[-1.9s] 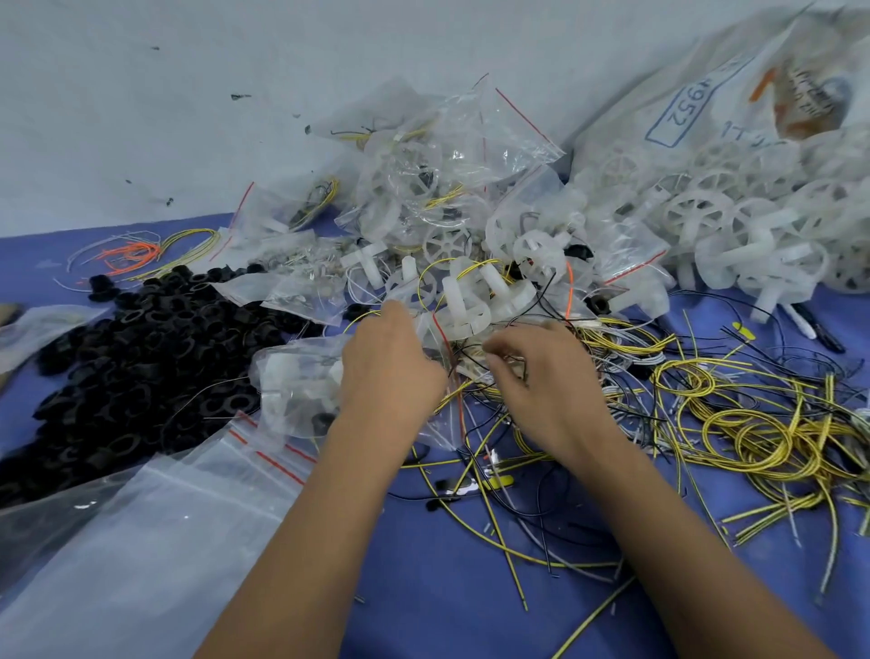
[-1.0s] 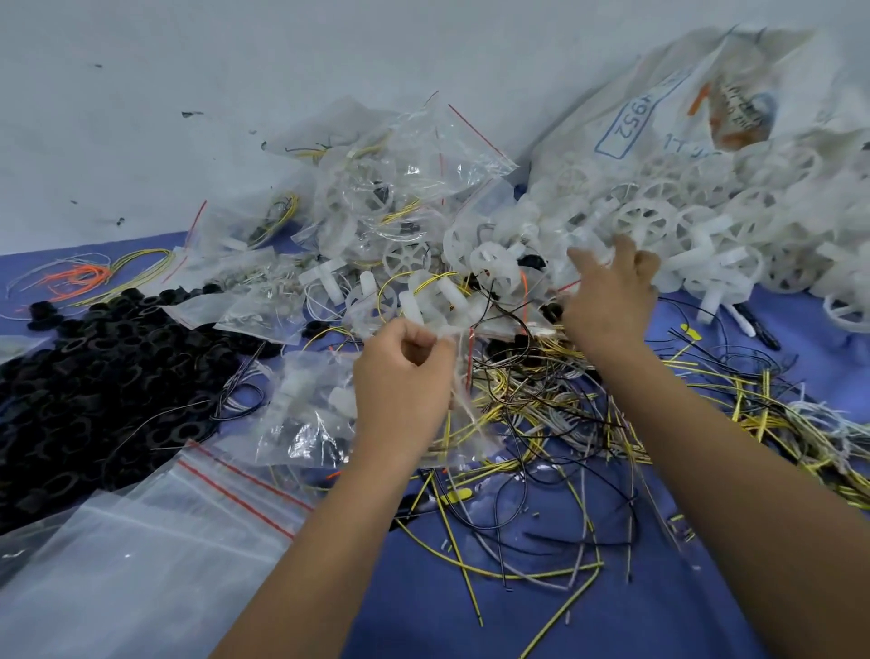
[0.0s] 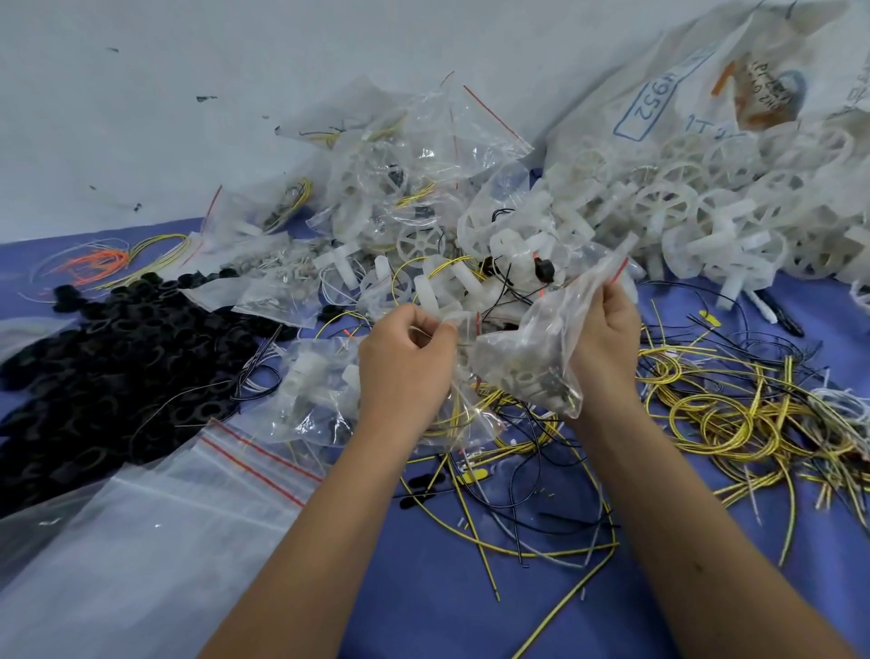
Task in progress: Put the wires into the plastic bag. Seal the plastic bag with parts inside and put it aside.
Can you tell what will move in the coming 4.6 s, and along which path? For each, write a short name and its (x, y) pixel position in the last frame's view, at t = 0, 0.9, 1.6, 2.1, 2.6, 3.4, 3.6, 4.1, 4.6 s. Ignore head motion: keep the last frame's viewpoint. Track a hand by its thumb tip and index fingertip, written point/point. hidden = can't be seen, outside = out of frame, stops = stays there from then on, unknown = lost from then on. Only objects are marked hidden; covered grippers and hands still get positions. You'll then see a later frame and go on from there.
clear zip bag filled with parts: (337, 394) (320, 397) (336, 387) (332, 381) (342, 382) (333, 382) (335, 382) (345, 383) (350, 382)
small zip bag of metal parts: (546, 340) (467, 360) hidden hidden hidden hidden hidden hidden hidden
left hand: (447, 321)/(447, 339) (440, 284)/(427, 302) (473, 297)/(464, 305) (467, 292)/(479, 286) (466, 297)/(480, 290) (404, 271)/(415, 268) (418, 277)/(429, 272) (434, 286)/(445, 283) (440, 289)/(452, 284)
right hand: (591, 269)/(558, 291) (447, 368)/(451, 387) (461, 370)/(436, 358) (447, 373)/(435, 387) (466, 372)/(438, 349) (467, 343)/(470, 340) (463, 366)/(459, 356) (473, 341)/(479, 338) (486, 337)/(521, 324)

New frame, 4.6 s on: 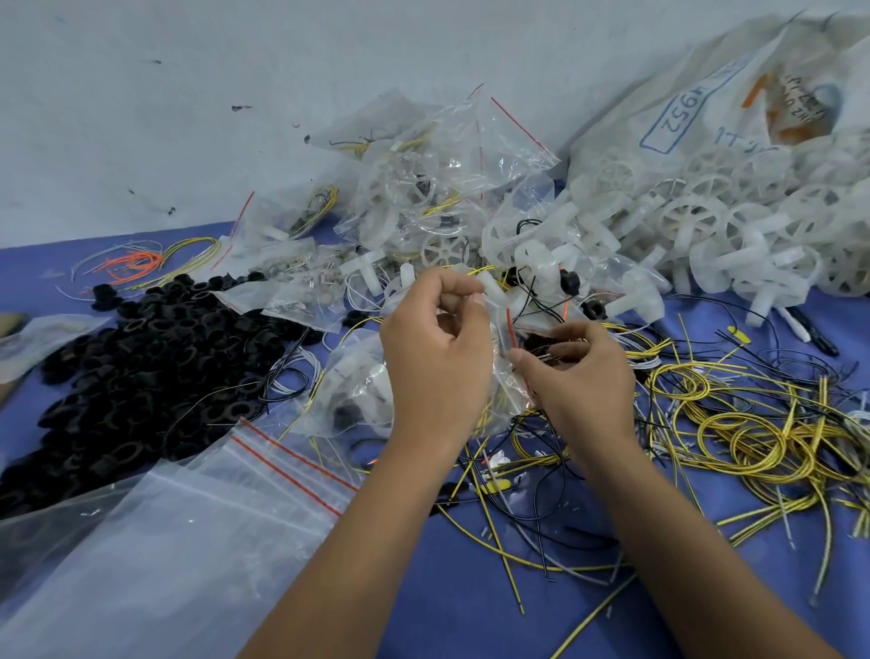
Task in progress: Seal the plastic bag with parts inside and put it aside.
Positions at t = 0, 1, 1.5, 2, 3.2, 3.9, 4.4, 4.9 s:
clear zip bag filled with parts: (378, 387) (449, 381) (472, 363) (481, 344) (501, 484) (489, 471) (483, 461) (460, 454)
small zip bag of metal parts: hidden hidden hidden (467, 337) (481, 420) (466, 419) (463, 403) (439, 402)
left hand: (471, 299)/(483, 295) (458, 279)/(465, 275) (471, 253)/(464, 243) (460, 352)/(475, 319) (403, 339)/(399, 371) (384, 366)/(379, 349) (385, 364)/(381, 326) (354, 337)/(367, 311)
right hand: (512, 347)/(546, 335) (539, 316)/(491, 350) (519, 313)/(509, 300) (530, 233)/(541, 173) (528, 322)/(528, 340) (520, 371)/(510, 340) (524, 331)/(525, 340) (519, 327)/(512, 326)

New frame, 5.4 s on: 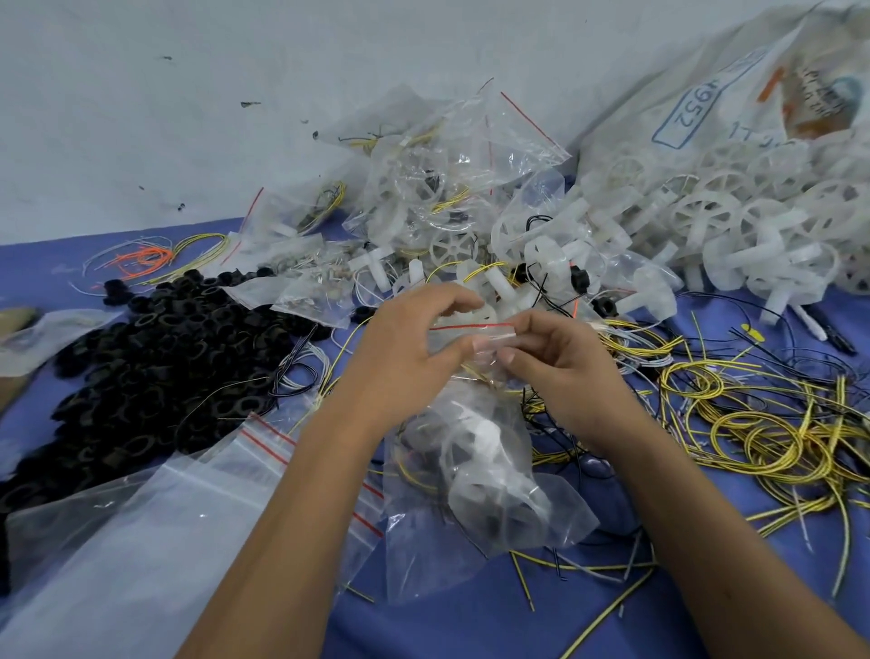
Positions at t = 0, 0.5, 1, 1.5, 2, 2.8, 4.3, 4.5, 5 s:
left hand: (481, 340)/(479, 312) (467, 343)/(476, 341) (486, 347)/(485, 349) (487, 345)/(483, 347) (485, 353)/(477, 354) (480, 354)/(478, 354) (459, 358)/(458, 354) (463, 359)/(463, 358) (470, 356)/(470, 353)
right hand: (500, 351)/(494, 348) (513, 321)/(503, 333) (496, 339)/(496, 342) (499, 339)/(498, 346) (493, 344)/(494, 348) (485, 350)/(484, 348) (490, 356)/(490, 357) (484, 355)/(485, 352) (483, 352)/(481, 349)

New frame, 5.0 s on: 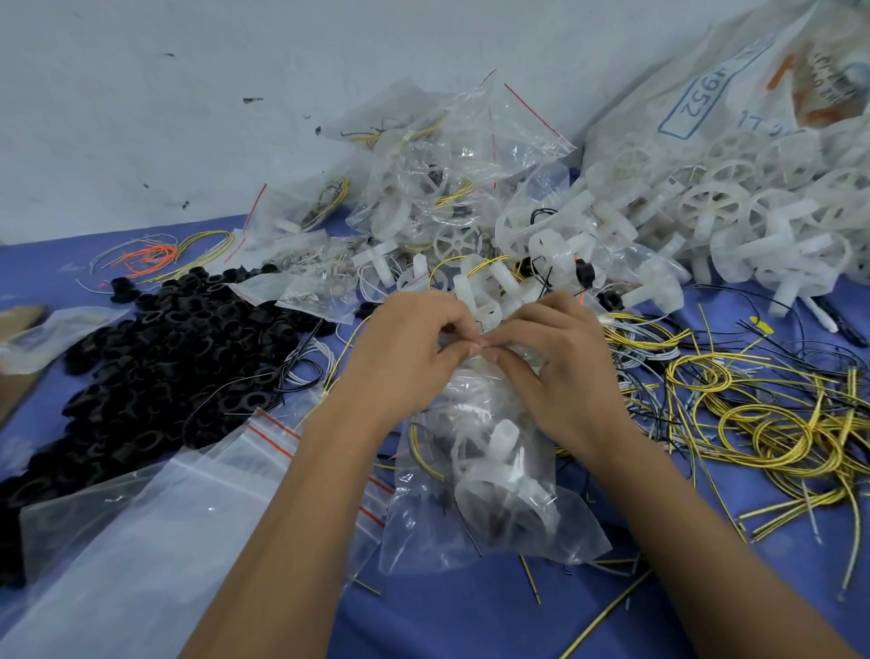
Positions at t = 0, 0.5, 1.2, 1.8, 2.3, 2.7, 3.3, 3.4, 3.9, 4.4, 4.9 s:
clear zip bag filled with parts: (483, 462) (483, 461) (482, 461) (483, 460) (485, 457) (495, 440) (430, 364) (436, 284) (421, 136) (416, 146) (416, 146)
clear plastic bag: (207, 527) (207, 527) (207, 527) (207, 527) (207, 527) (207, 527) (207, 527) (207, 527) (207, 527) (218, 561) (275, 498)
left hand: (475, 350)/(475, 347) (469, 352)/(464, 347) (459, 345)/(456, 340) (464, 342)/(456, 339) (456, 337)/(447, 338) (498, 425)/(502, 370) (393, 297)/(399, 306) (331, 265)/(358, 291) (246, 262)/(272, 282) (203, 265)/(223, 285) (299, 271)/(304, 284)
right hand: (488, 345)/(485, 343) (490, 345)/(484, 344) (487, 342)/(486, 348) (482, 343)/(484, 342) (492, 339)/(497, 337) (517, 313)/(522, 323) (453, 345)/(471, 349) (456, 275)/(473, 285) (397, 169)/(396, 171) (243, 559)/(322, 461) (377, 394)/(400, 433)

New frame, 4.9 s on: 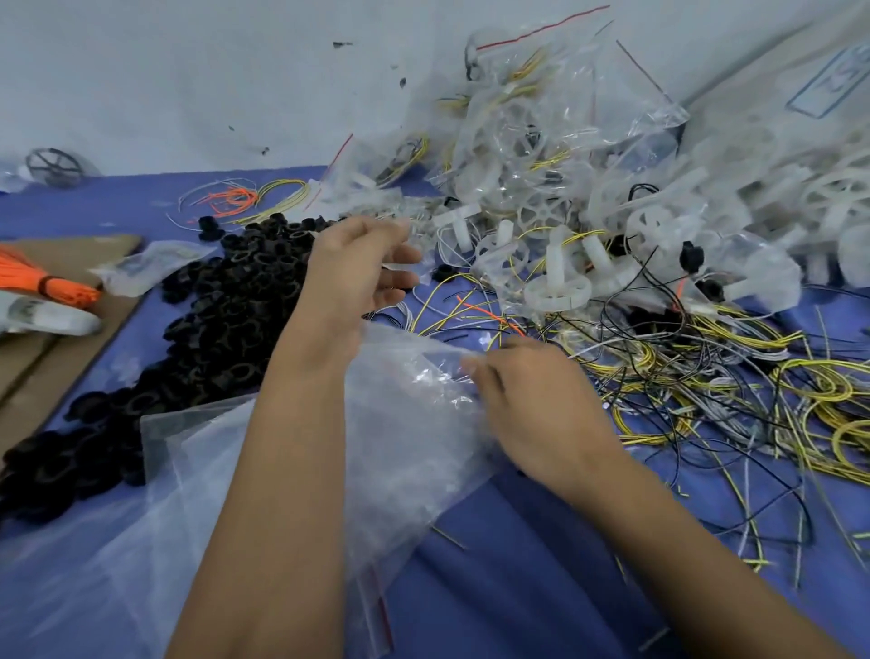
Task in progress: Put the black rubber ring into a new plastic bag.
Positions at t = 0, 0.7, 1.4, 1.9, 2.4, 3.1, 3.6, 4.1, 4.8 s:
clear plastic bag: (381, 442) (482, 406) (449, 399) (456, 408) (452, 412) (441, 424) (446, 416) (441, 417) (434, 419)
white plastic wheel: (556, 283) (556, 283) (556, 283) (556, 283) (556, 283) (556, 283) (556, 283) (556, 283) (539, 303)
left hand: (404, 222)/(406, 237) (482, 325)/(480, 282) (530, 326)/(565, 303) (538, 350)/(559, 326) (538, 362)/(543, 350) (532, 345)/(529, 333) (512, 348)/(539, 349) (517, 363)/(547, 366) (497, 362)/(527, 366)
right hand: (470, 356)/(486, 398) (599, 327)/(609, 314) (576, 330)/(581, 340) (557, 339)/(569, 366) (561, 344)/(550, 353) (542, 359)/(537, 352) (507, 401)/(525, 376) (557, 337)/(560, 309) (539, 292)/(549, 278)

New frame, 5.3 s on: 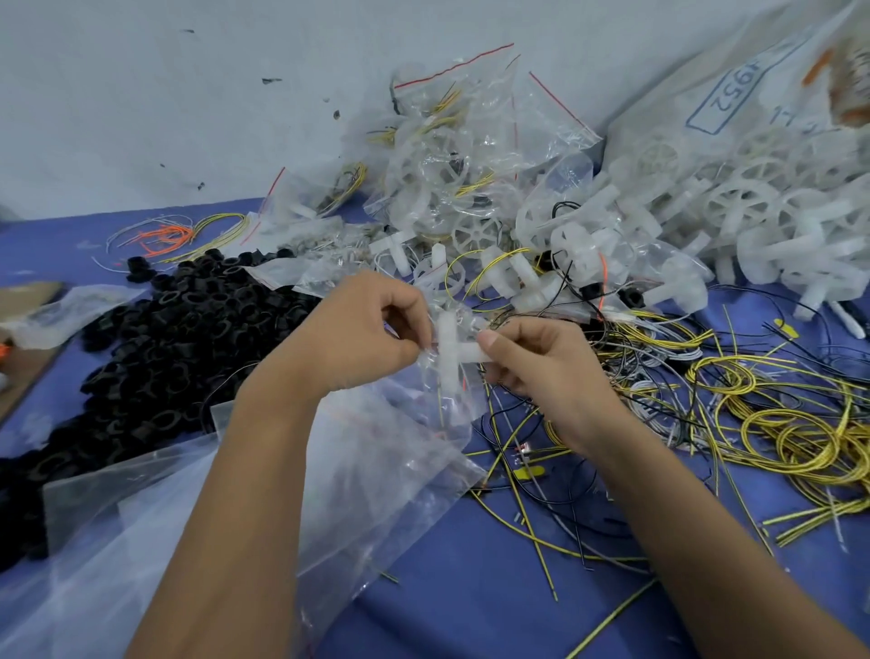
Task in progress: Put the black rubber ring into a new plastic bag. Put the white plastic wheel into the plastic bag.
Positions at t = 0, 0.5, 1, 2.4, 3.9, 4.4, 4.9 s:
clear plastic bag: (360, 435) (363, 436) (370, 413) (360, 414) (365, 417) (366, 423) (381, 424)
white plastic wheel: (453, 353) (416, 402) hidden (330, 420) (339, 434) (337, 433) (357, 439)
white plastic wheel: (534, 287) (534, 287) (534, 287) (534, 287) (482, 336) (435, 381) (408, 419)
left hand: (399, 349)/(428, 351) (434, 350)/(457, 352) (464, 345)/(484, 344) (478, 382)/(498, 385) (425, 353)/(442, 343) (446, 339)/(460, 324) (482, 332)/(493, 312)
right hand: (481, 338)/(487, 358) (452, 380)/(451, 381) (466, 371)/(461, 373) (535, 331)/(548, 315) (495, 337)/(478, 328) (462, 368)/(455, 361) (462, 381)/(451, 373)

